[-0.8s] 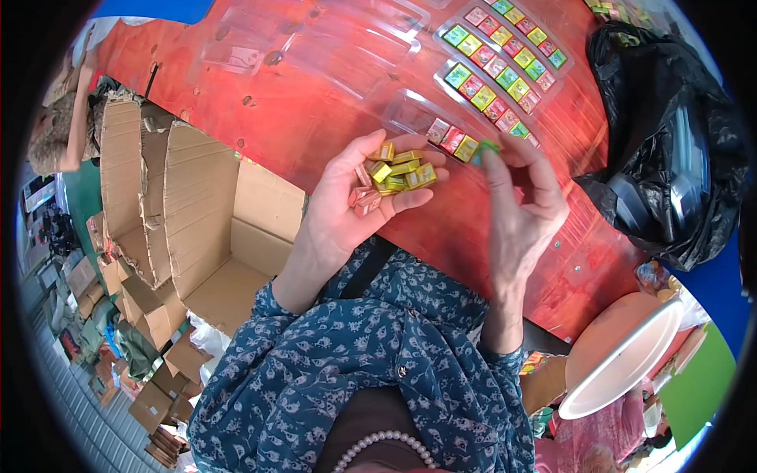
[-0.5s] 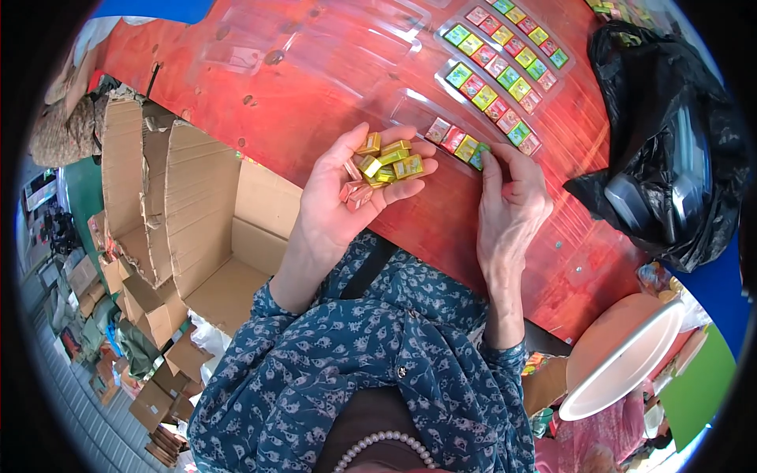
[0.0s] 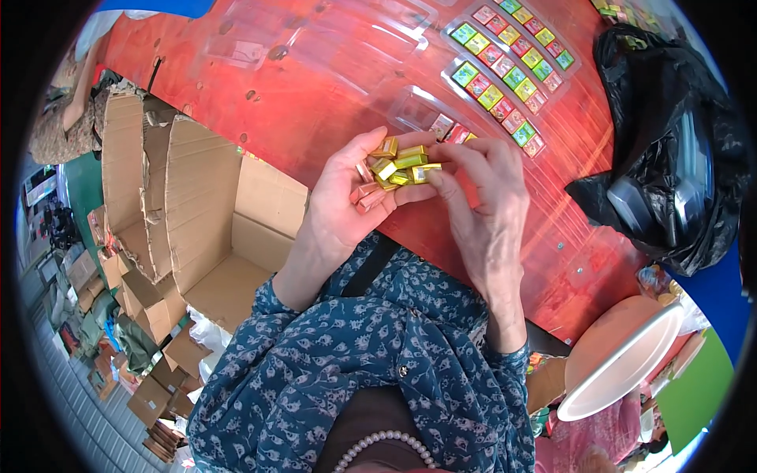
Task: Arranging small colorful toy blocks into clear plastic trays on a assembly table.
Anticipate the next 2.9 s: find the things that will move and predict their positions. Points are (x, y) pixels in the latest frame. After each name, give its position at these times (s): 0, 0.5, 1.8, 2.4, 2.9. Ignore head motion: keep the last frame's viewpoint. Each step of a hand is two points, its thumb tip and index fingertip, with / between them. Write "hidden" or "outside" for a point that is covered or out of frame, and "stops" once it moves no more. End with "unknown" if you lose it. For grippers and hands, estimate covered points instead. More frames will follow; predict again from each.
handful of yellow and red toy blocks: (392, 171) (400, 182) (224, 102) hidden hidden
left hand: (374, 127)/(429, 134) (392, 137)/(419, 150) (245, 33)/outside unknown
right hand: (445, 173)/(450, 150) (431, 181)/(428, 152) unknown

